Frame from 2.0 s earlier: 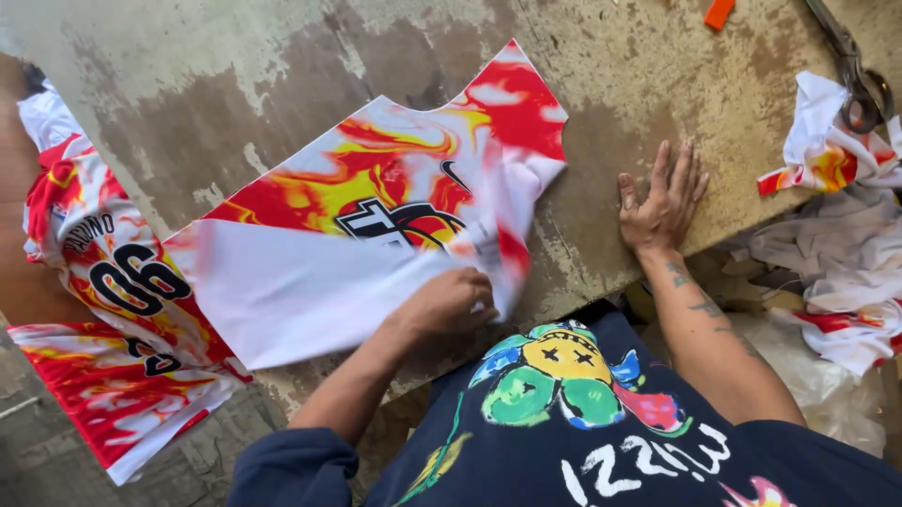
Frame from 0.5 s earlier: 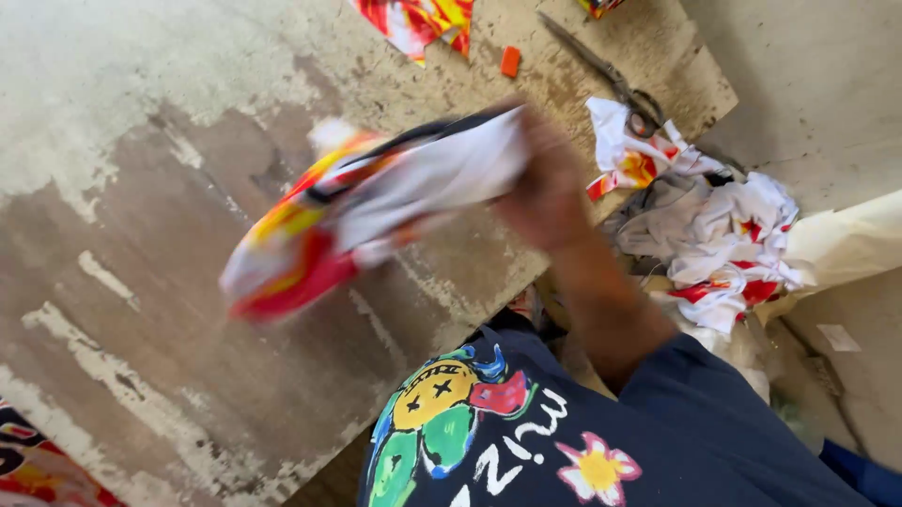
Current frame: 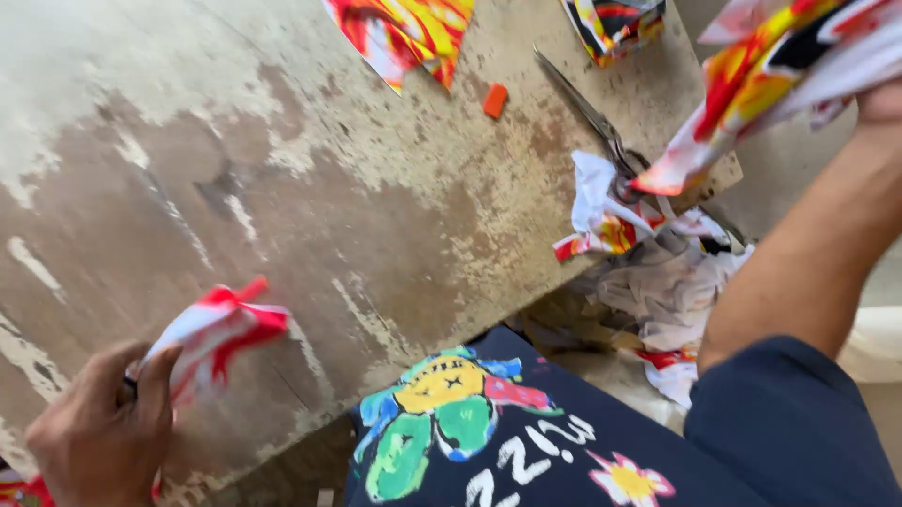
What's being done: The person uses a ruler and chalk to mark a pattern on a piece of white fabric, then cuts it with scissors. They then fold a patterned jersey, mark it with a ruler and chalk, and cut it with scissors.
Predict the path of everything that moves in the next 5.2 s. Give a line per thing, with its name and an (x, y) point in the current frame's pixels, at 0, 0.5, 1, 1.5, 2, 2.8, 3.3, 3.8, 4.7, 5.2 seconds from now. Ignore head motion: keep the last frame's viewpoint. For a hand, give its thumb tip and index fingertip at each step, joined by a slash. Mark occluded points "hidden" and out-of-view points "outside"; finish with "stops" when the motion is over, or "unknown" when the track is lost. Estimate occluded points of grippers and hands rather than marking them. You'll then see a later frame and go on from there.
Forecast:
flame-print jersey panel with white reverse: (501, 158) (656, 96) stops
flame-print jersey front panel with basketball logo: (211, 338) (259, 359) (299, 242) (178, 237) (197, 291) (287, 313) (318, 286) (316, 295) (293, 319) (298, 319)
left hand: (168, 339)/(145, 347) (403, 322)/(392, 301) (110, 352)/(95, 338) (149, 412)/(62, 393) (206, 391)/(161, 375) (358, 164)/(346, 162) (373, 165)/(359, 148) (347, 176)/(329, 158) (235, 290)/(234, 294) (247, 294)/(235, 288)

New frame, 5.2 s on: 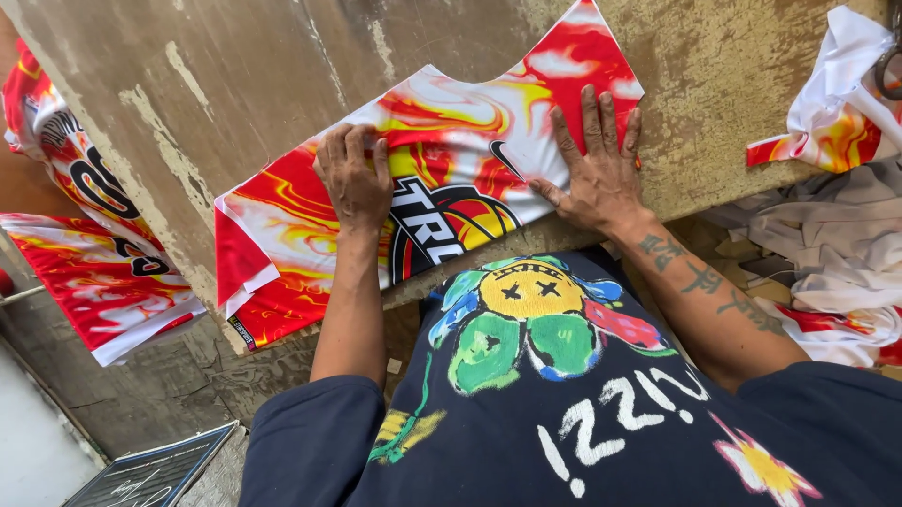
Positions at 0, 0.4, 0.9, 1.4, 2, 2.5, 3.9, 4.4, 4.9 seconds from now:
flame-print jersey front panel with basketball logo: (430, 176) (444, 174) (430, 147) (395, 158) (394, 141) (412, 168) stops
yellow wooden ruler: hidden hidden hidden hidden hidden hidden outside (497, 149) (511, 173)
orange tailor's chalk: outside outside outside outside outside outside outside (649, 122) (676, 170)
left hand: (382, 139)/(371, 131) (450, 156)/(413, 101) (405, 133)/(378, 101) (314, 251)/(259, 248) (315, 250)/(259, 245) (293, 176)/(261, 159) outside (493, 158)/(508, 128) (521, 169)/(539, 153)
right hand: (527, 182)/(554, 109) (551, 173)/(602, 104) (613, 58)/(647, 25) outside outside outside outside (648, 63)/(626, 78) (681, 170)/(675, 155)

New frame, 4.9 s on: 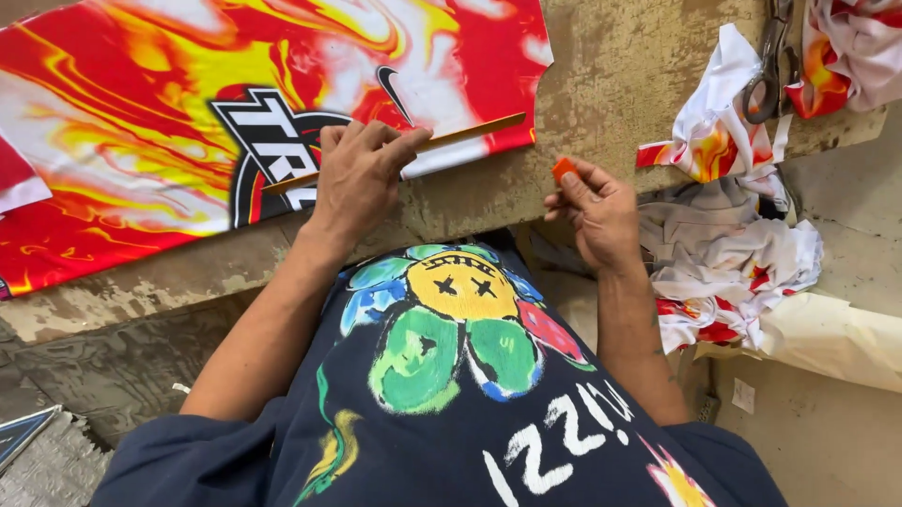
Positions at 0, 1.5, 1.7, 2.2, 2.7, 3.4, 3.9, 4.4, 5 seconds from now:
yellow wooden ruler: (397, 152) (411, 158) (411, 159) (411, 158) (316, 109) (291, 42) stops
orange tailor's chalk: (564, 170) (486, 166) (474, 166) (470, 169) (509, 197) (473, 139) (471, 145) (473, 137) (478, 129)
left hand: (410, 149)/(431, 134) (418, 150)/(437, 130) (425, 155)/(436, 130) (425, 153)/(437, 130) (363, 74)/(368, 50) (438, 181)/(455, 161) (436, 178)/(450, 160) (441, 183)/(457, 161) (450, 181)/(460, 160)
right hand: (568, 171)/(565, 154) (482, 177)/(490, 180) (470, 173)/(482, 180) (466, 175)/(479, 180) (504, 206)/(508, 207) (476, 137)/(484, 140) (471, 144)/(480, 141) (471, 132)/(482, 134) (473, 124)/(488, 128)

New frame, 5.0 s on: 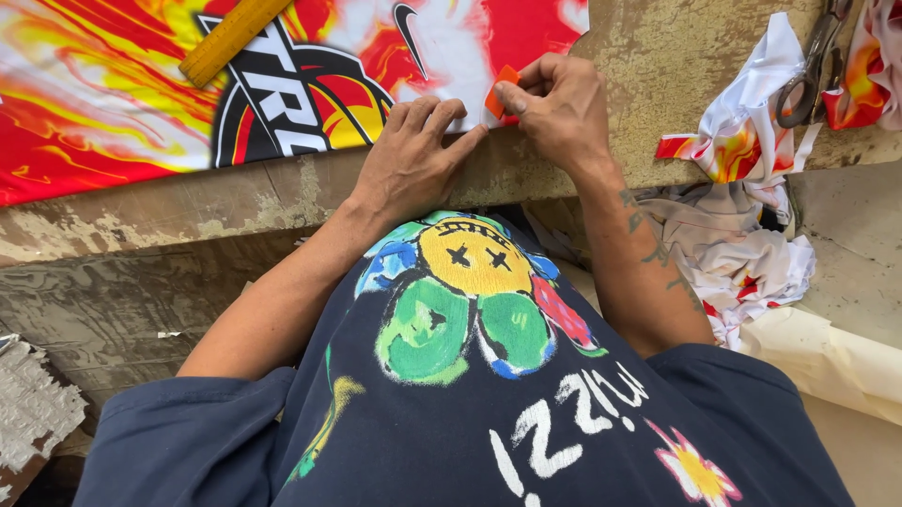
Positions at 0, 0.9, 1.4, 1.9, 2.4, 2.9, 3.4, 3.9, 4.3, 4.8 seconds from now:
orange tailor's chalk: (502, 93) (672, 72) (672, 72) (672, 72) hidden hidden hidden hidden hidden hidden
large metal scissors: (817, 54) (817, 54) (846, 10) (859, 117) (498, 309) (487, 279) (485, 284) (483, 285) (471, 264) (443, 243)
white fabric scrap with red and yellow patch: (743, 115) (743, 115) (743, 115) (773, 149) hidden hidden hidden hidden hidden hidden
left hand: (465, 146)/(480, 123) (407, 110)/(412, 93) (515, 137)/(529, 118) (678, 244)/(757, 196) (399, 124)/(416, 117) (396, 137)/(414, 117) (399, 129)/(414, 116) (399, 126)/(415, 115) (402, 125)/(417, 111) (391, 129)/(411, 110)
right hand: (498, 85)/(514, 92) (801, 91)/(819, 81) (803, 111)/(852, 70) (816, 164)/(870, 119) (490, 345)/(507, 295) (477, 328)/(494, 282) (477, 332)/(492, 284) (485, 336)/(490, 283) (442, 313)/(478, 266) (399, 278)/(456, 244)

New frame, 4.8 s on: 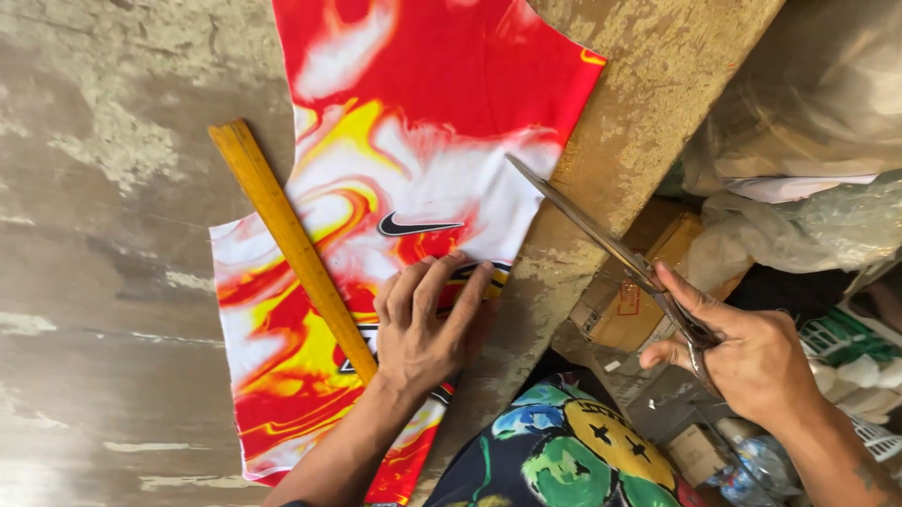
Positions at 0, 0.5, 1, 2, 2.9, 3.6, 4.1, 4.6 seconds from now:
large metal scissors: (648, 279) (613, 295) (570, 299) (513, 279) (515, 269) (503, 260) (499, 253) (492, 245)
left hand: (494, 292)/(486, 265) (374, 193)/(353, 150) (361, 109)/outside (364, 119)/outside (356, 119)/outside (369, 125)/outside (368, 130)/outside (370, 133)/(291, 4)
right hand: (650, 349)/(661, 263) (606, 363)/(630, 281) (546, 372)/(584, 292) (480, 366)/(531, 283) (470, 334)/(542, 266) (457, 329)/(534, 258) (447, 326)/(526, 250) (438, 318)/(514, 239)

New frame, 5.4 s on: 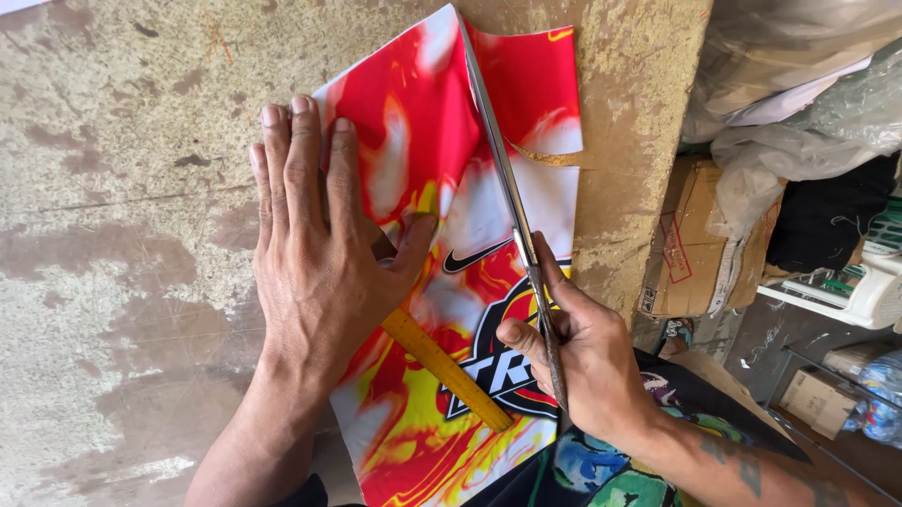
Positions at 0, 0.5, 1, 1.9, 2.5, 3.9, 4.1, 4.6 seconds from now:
flame-print jersey front panel with basketball logo: (444, 275) (444, 275) (444, 275) (444, 275) (444, 275) (419, 22) stops
large metal scissors: (527, 251) (609, 210) (699, 260) outside outside outside outside outside
small curved red and white fabric piece: (533, 87) (602, 88) (633, 95) (637, 25) stops
left hand: (425, 199)/(341, 124) (440, 214)/(345, 112) (380, 39)/outside (571, 374)/(545, 381) (606, 119)/(563, 106) outside outside outside
right hand: (503, 333)/(534, 237) (589, 276)/(613, 204) (692, 334)/(715, 244) outside unknown

